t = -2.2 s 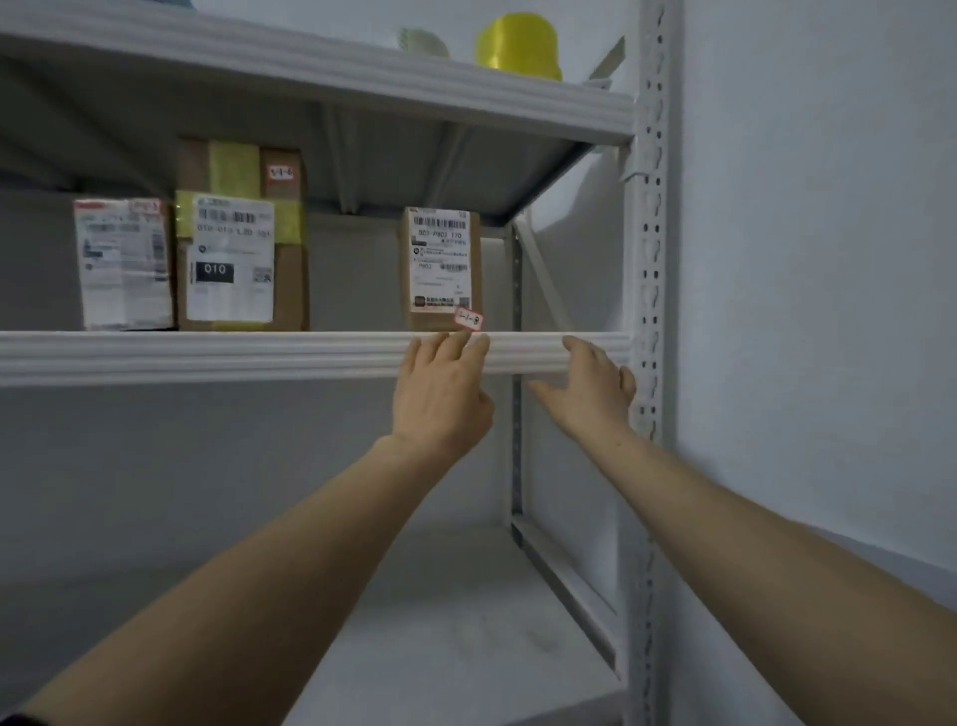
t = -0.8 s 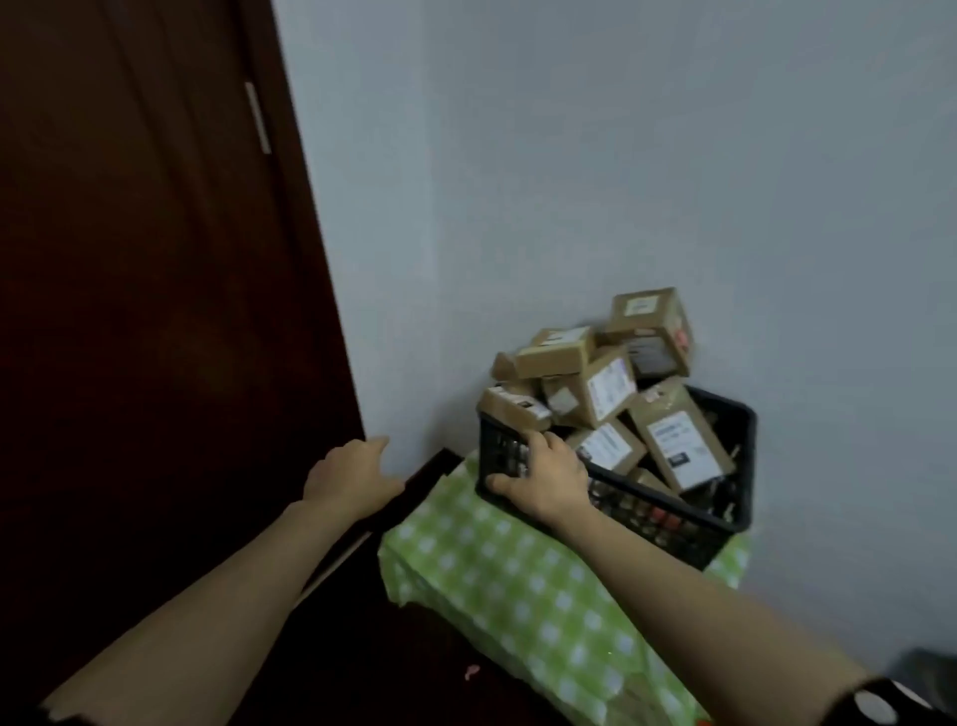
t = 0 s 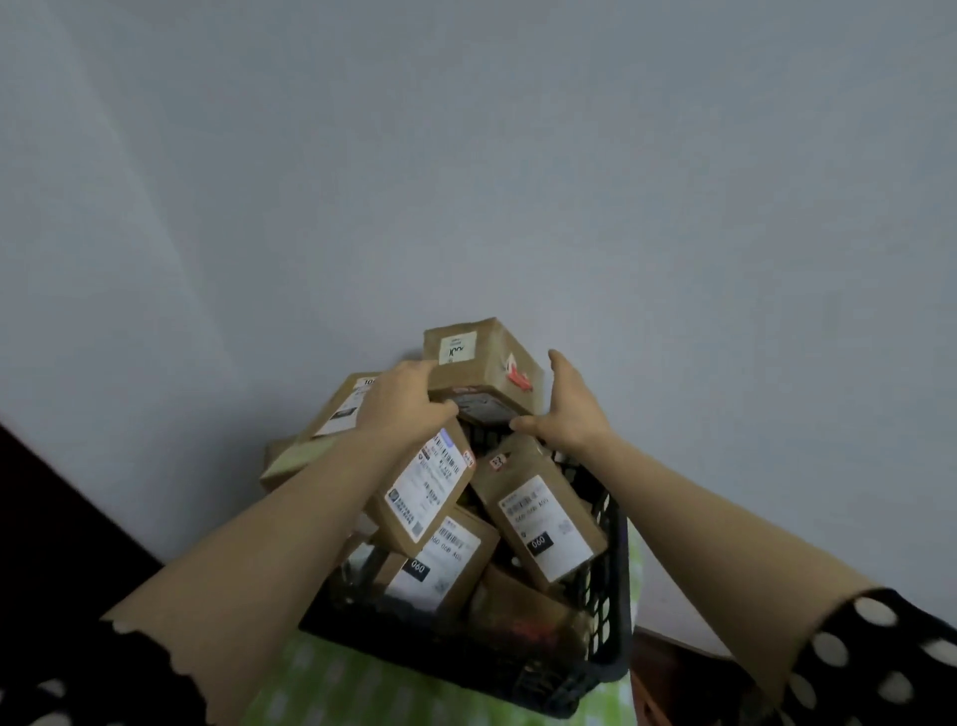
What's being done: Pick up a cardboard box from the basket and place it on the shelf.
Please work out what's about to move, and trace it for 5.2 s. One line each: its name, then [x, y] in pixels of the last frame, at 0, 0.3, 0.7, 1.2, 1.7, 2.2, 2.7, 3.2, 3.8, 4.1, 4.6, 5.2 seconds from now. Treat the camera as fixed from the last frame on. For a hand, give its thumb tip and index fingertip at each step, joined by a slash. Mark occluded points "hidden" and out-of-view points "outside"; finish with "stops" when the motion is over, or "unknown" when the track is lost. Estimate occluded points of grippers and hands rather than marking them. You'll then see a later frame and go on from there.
cardboard box with blue check mark (3-1-7): [483, 368] [466, 361] [491, 347] [269, 644] hidden hidden hidden hidden hidden hidden hidden hidden
left hand: [451, 400]/[450, 373] [464, 381]/[458, 355] [443, 379]/[389, 355] outside unknown
right hand: [512, 425]/[552, 353] [477, 401]/[502, 299] [525, 317]/[536, 273] [334, 564]/[286, 535] unknown

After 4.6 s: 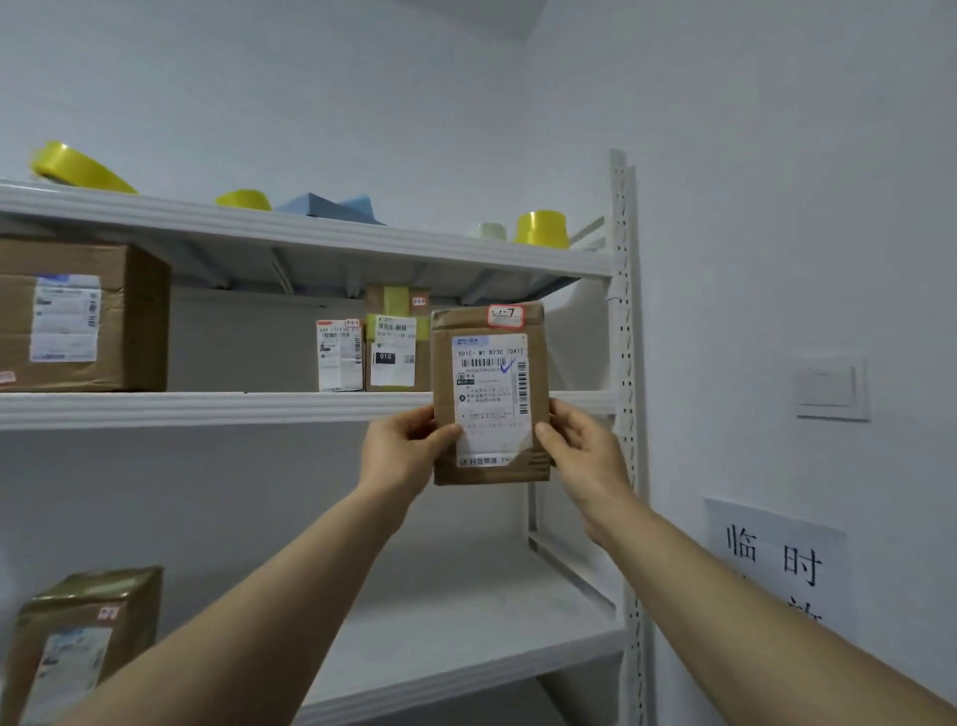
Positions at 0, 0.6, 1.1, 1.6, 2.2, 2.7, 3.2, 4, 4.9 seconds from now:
cardboard box with blue check mark (3-1-7): [490, 394] [475, 346] [466, 328] [472, 326] [496, 331] [494, 343] [483, 344] stops
small cardboard box with white label (3-1-8): [503, 349] [503, 349] [502, 354] [508, 352] [538, 355] stops
left hand: [454, 429]/[454, 407] [465, 377]/[442, 349] [457, 360]/[426, 343] [470, 359]/[433, 345] [493, 362]/[455, 346] [479, 370]/[466, 356] [466, 369]/[453, 359] [454, 375]/[455, 366] [484, 415]/[483, 383]
right hand: [540, 426]/[535, 396] [495, 375]/[496, 354] [506, 353]/[524, 340] [479, 376]/[533, 341] [528, 345]/[531, 328] [503, 364]/[516, 341] [497, 363]/[514, 334] [492, 376]/[484, 364] [508, 399]/[505, 378]

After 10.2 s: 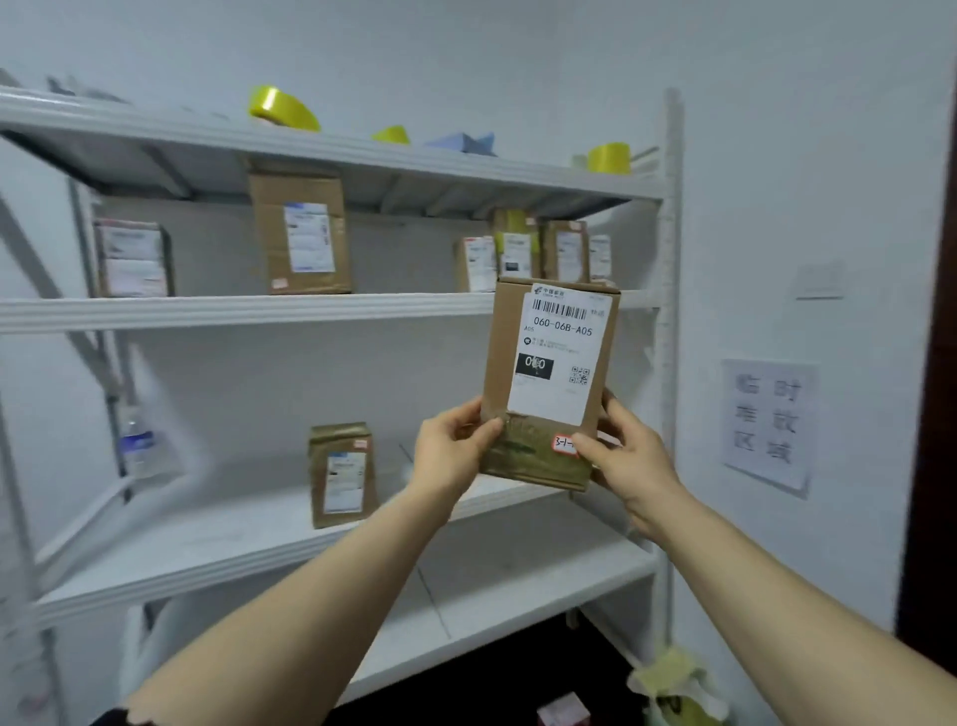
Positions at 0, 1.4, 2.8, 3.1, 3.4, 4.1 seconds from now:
flat cardboard box with yellow-taped end (3-1-1): [547, 383] outside outside outside [2, 234] [8, 233]
left hand: [498, 426]/[497, 401] outside outside outside outside [1, 286]/outside
right hand: [570, 438]/[584, 381] [58, 245]/[57, 229] [57, 289]/[39, 259] [60, 287]/[42, 260] [59, 286]/[43, 263] [62, 291]/[49, 265]

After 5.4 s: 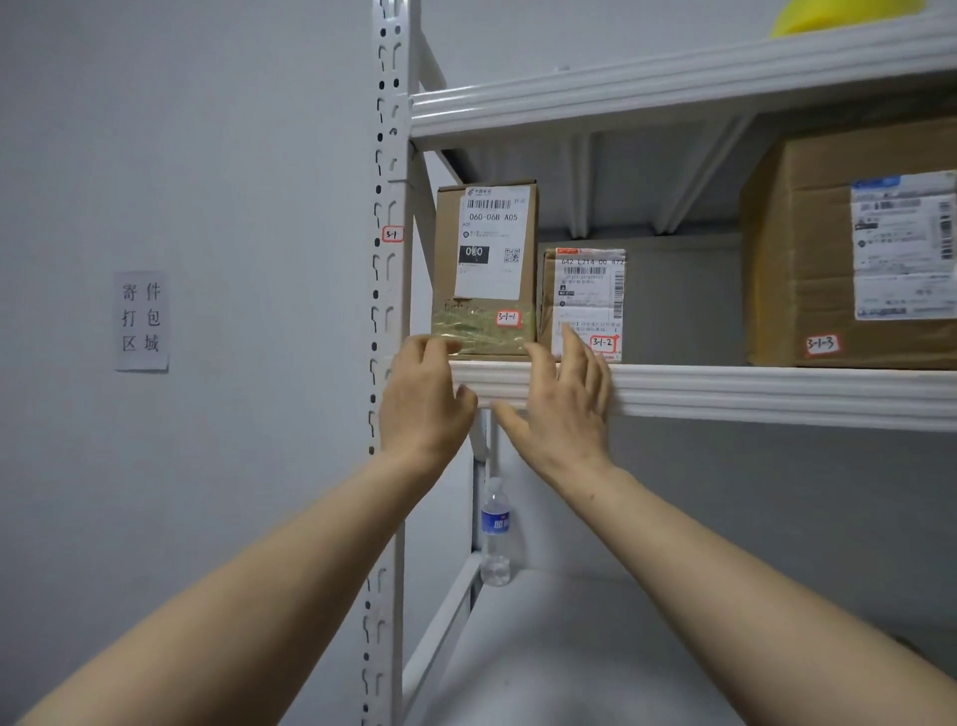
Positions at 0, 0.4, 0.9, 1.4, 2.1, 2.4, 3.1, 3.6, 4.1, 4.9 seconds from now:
left hand: [459, 384]/[453, 341] [658, 545]/[643, 452] unknown
right hand: [495, 391]/[529, 334] [704, 552]/[775, 456] unknown

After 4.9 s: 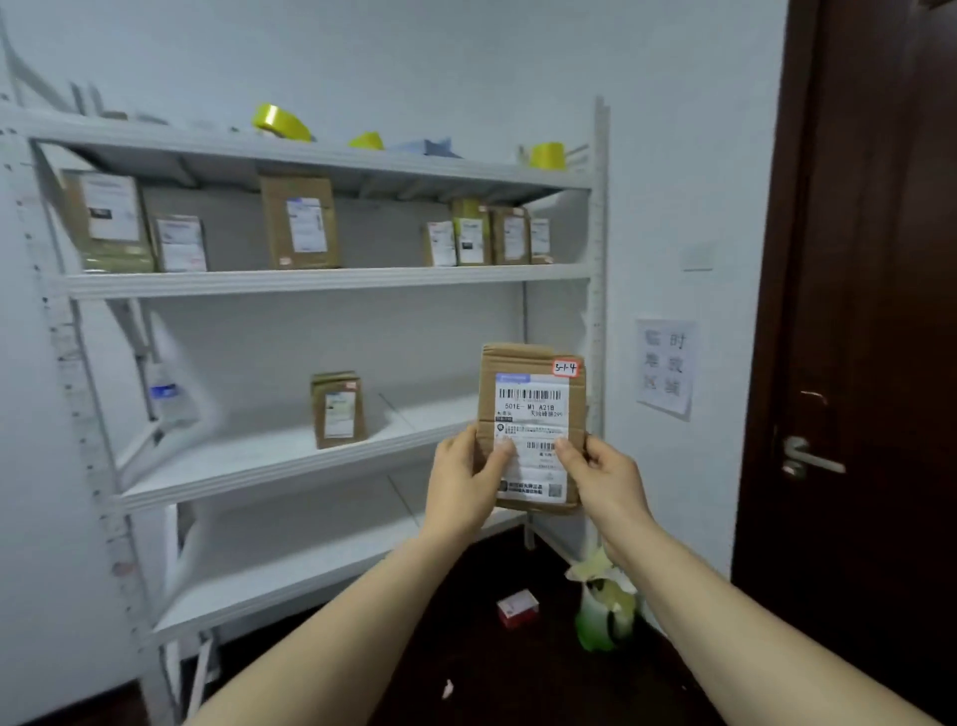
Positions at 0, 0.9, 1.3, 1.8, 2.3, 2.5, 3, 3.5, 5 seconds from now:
creased cardboard box with blue-marked label (3-1-4): [531, 428] [349, 321] [330, 292] [358, 251] [378, 219] [374, 226] [356, 234] [352, 235] [320, 235]
large cardboard box (3-1-3): [301, 222] [301, 222] [301, 222] [301, 222] [301, 222] [298, 223] [291, 222] [287, 223] [253, 222]
left hand: [509, 443]/[509, 435] [337, 333]/[337, 326] [317, 303]/[318, 294] [348, 261]/[348, 254] [330, 240]/[313, 231] [296, 251]/[269, 241] [284, 255]/[266, 248] [276, 259]/[266, 255] [248, 256]/[237, 252]
right hand: [556, 443]/[551, 440] [372, 327]/[364, 325] [345, 302]/[340, 300] [366, 262]/[367, 257] [386, 228]/[386, 225] [380, 232]/[381, 228] [362, 241]/[366, 238] [356, 249]/[363, 245] [326, 250]/[333, 245]

